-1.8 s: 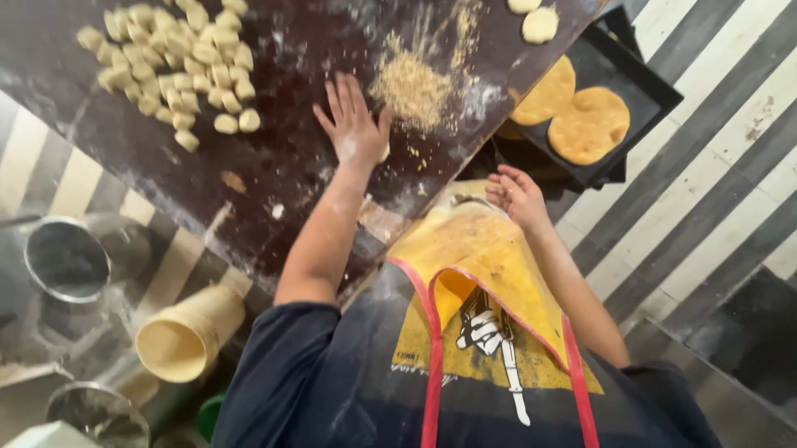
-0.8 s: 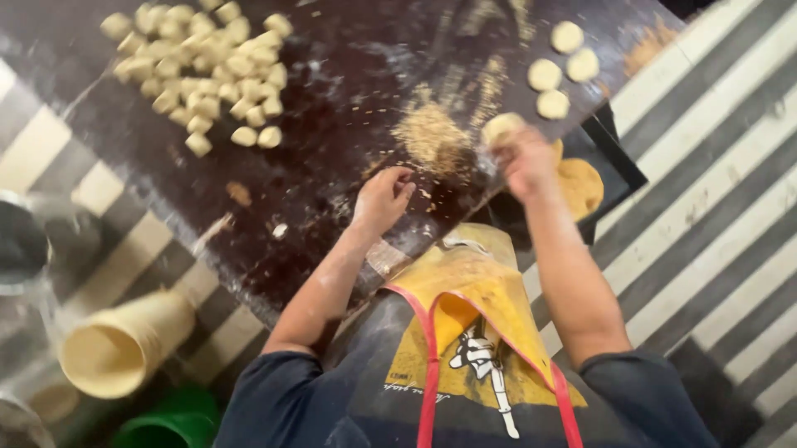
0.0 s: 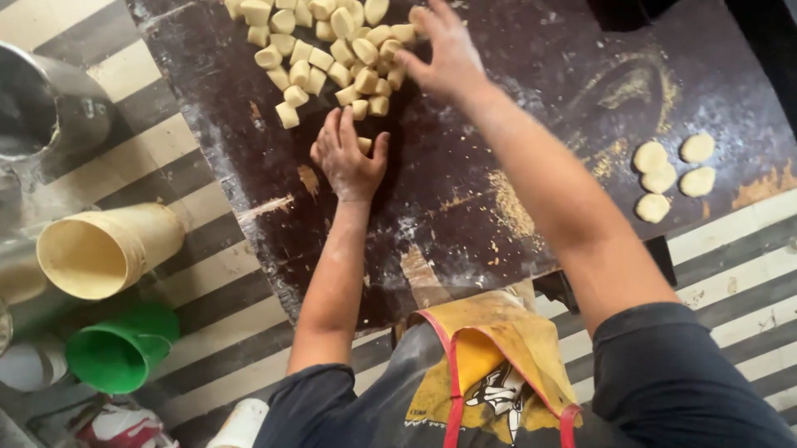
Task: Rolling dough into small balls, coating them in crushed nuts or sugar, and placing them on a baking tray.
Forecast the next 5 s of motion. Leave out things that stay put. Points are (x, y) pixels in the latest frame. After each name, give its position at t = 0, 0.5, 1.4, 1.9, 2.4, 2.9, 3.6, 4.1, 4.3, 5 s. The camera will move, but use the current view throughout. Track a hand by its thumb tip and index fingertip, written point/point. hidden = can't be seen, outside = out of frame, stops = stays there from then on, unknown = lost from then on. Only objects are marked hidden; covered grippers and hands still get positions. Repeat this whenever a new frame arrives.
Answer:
pale dough piece: hidden hidden (379, 220) (456, 223) (463, 229) (444, 213) (416, 178) (578, 189) (705, 112) hidden
handful of dough pieces: (389, 65) (376, 110) (380, 216) (492, 279) (543, 327) (538, 319) (534, 326) (533, 320) (536, 314) (510, 305)
left hand: (383, 131)/(347, 108) (379, 142)/(348, 114) (360, 215)/(379, 191) (453, 214)/(445, 190) (456, 222)/(455, 204) (472, 169)/(457, 126) (411, 166)/(396, 147) (573, 183)/(579, 165) (581, 241)/(598, 214) (510, 183)/(515, 166)
right hand: (400, 60)/(416, 9) (373, 99)/(398, 74) (407, 227)/(383, 215) (494, 267)/(475, 247) (559, 317)/(551, 302) (554, 308)/(544, 296) (555, 316)/(542, 305) (549, 305)/(536, 297) (551, 300)/(538, 290) (515, 291)/(511, 280)

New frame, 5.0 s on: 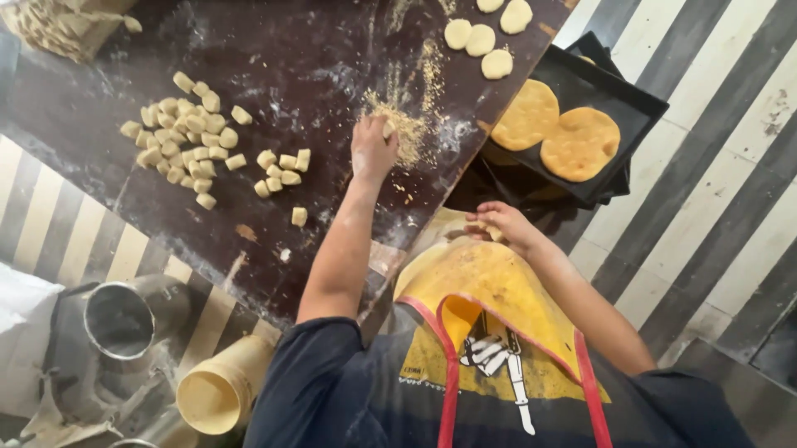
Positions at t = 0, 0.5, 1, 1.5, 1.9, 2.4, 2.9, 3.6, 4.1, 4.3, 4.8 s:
handful of dough pieces: (488, 229) (490, 224) (492, 225) (495, 224) (496, 221) (495, 216) (495, 213) hidden hidden hidden hidden
pale dough piece: (387, 127) (373, 188) (372, 188) (379, 213) (378, 211) (374, 208) (451, 160) hidden hidden hidden hidden
pale dough piece: hidden hidden hidden hidden hidden hidden hidden (424, 130) (376, 191) stops
left hand: (392, 128)/(384, 114) (369, 168)/(348, 151) (379, 149)/(353, 127) (370, 154)/(345, 131) (375, 157)/(346, 136) (375, 202)/(359, 184) (452, 158)/(459, 142) (431, 133)/(419, 120) (388, 193)/(372, 181) (377, 172)/(360, 156) (377, 152)/(353, 132)
right hand: (481, 213)/(477, 208) (486, 219)/(483, 207) (487, 216)/(481, 204) (492, 212)/(487, 201) (494, 209)/(489, 200) (495, 204)/(492, 199) (496, 206)/(489, 200) (495, 199)/(489, 190) (508, 206)/(496, 201) (498, 208)/(487, 202) (493, 207)/(485, 202)

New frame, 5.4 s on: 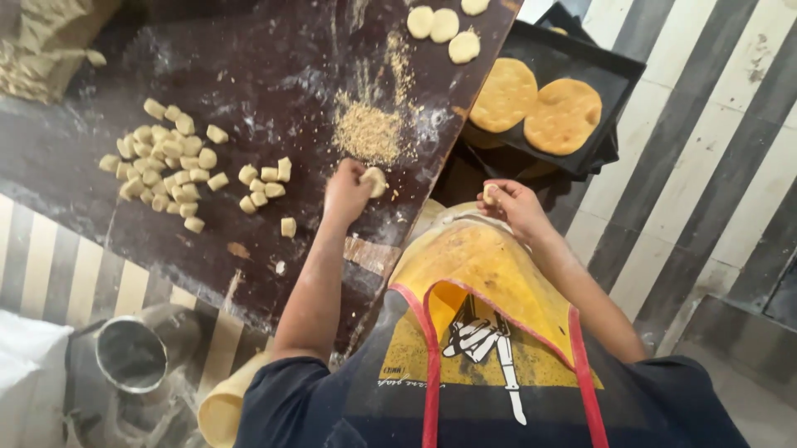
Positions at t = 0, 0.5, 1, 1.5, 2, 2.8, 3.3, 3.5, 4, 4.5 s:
pale dough piece: (491, 194) (482, 180) (407, 116) (407, 144) (387, 168) (359, 199) (363, 205) (409, 203) hidden hidden
left hand: (375, 181)/(362, 173) (479, 190)/(486, 157) (412, 119)/(403, 102) (412, 151)/(404, 133) (366, 159)/(333, 139) (357, 164)/(326, 143) (363, 208)/(351, 205) (405, 208)/(399, 191) (358, 200)/(349, 192) (334, 223)/(323, 210)
right hand: (490, 188)/(486, 184) (482, 179)/(478, 173) (480, 181)/(477, 173) (496, 188)/(491, 181) (484, 188)/(480, 183) (491, 190)/(487, 185) (468, 192)/(464, 184) (434, 189)/(425, 185) (471, 28)/(481, 6) (312, 199)/(282, 168)

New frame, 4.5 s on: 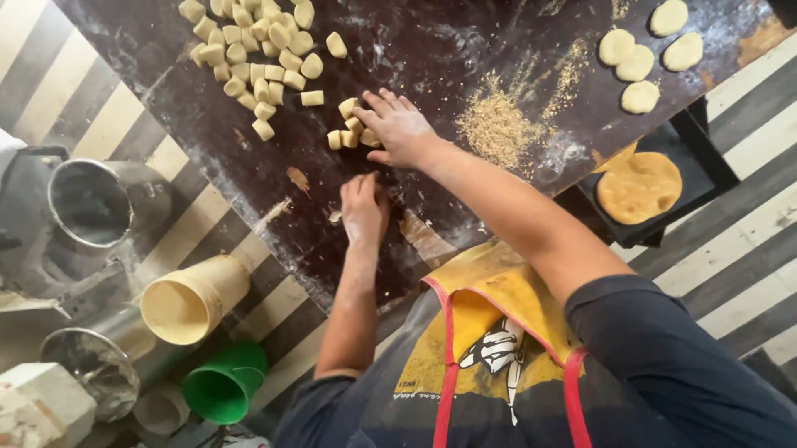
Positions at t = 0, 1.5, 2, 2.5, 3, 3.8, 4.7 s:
handful of dough pieces: (366, 127) (588, 240) (573, 236) (581, 246) (580, 248) (547, 242) (547, 245)
pale dough piece: hidden (483, 151) (446, 168) (432, 169) (460, 170) hidden hidden
pale dough piece: hidden hidden hidden hidden hidden (566, 241) (487, 185)
left hand: (380, 190)/(376, 172) (468, 144)/(464, 125) (442, 116)/(423, 84) (430, 118)/(404, 86) (441, 156)/(427, 142) (530, 230)/(541, 209) (456, 171)/(449, 149)
right hand: (371, 155)/(356, 107) (568, 216)/(548, 201) (564, 210)/(546, 203) (566, 212)/(551, 203) (564, 214)/(548, 207) (540, 213)/(520, 213) (530, 218)/(518, 210)

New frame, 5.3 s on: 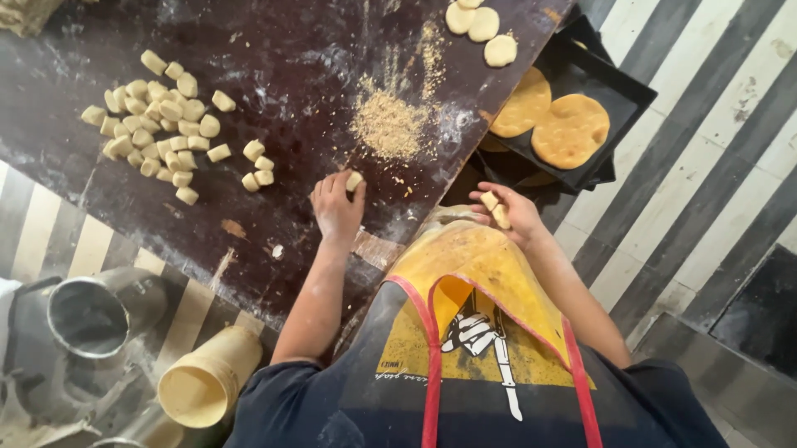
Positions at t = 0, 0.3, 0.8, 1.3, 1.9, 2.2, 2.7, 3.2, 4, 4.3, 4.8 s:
handful of dough pieces: (496, 209) (491, 208) (486, 206) (487, 205) (484, 196) hidden hidden hidden hidden hidden hidden
pale dough piece: (354, 182) (358, 180) (365, 177) (372, 174) (511, 39) stops
pale dough piece: hidden hidden hidden hidden hidden (469, 156) (395, 177) (377, 176) (356, 175) (424, 176) (400, 36)
pale dough piece: hidden hidden hidden hidden hidden (492, 209) (484, 210) (476, 209) (487, 205) (484, 207) (465, 194)
left hand: (362, 182)/(349, 171) (348, 136)/(319, 117) (361, 137)/(327, 115) (357, 179)/(343, 175) (482, 197)/(486, 160) (446, 164)/(441, 148) (370, 182)/(358, 168) (340, 139)/(306, 121) (334, 174)/(324, 169) (412, 171)/(415, 155) (468, 219)/(469, 176)
right hand: (497, 187)/(481, 186) (488, 188)/(478, 185) (485, 188)/(475, 186) (485, 190)/(478, 186) (491, 192)/(481, 185) (485, 185)/(478, 176) (486, 190)/(478, 188) (479, 199)/(466, 196) (485, 204)/(478, 202) (483, 209)/(480, 201) (469, 192)/(464, 188)

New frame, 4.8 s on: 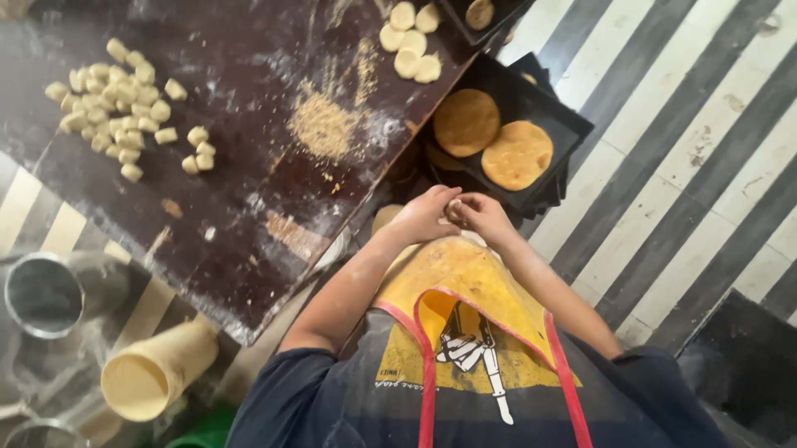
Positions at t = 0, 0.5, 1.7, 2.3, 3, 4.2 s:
pale dough piece: (455, 207) (359, 139) (339, 195) (336, 213) (413, 174) (427, 180)
left hand: (457, 231)/(460, 189) (372, 145)/(357, 126) (335, 150)/(307, 132) (331, 168)/(326, 171) (357, 174)/(353, 164) (341, 191)/(339, 189)
right hand: (457, 205)/(453, 201) (452, 200)/(449, 189) (424, 207)/(416, 195) (391, 201)/(383, 161) (413, 173)/(407, 168) (427, 171)/(422, 169)

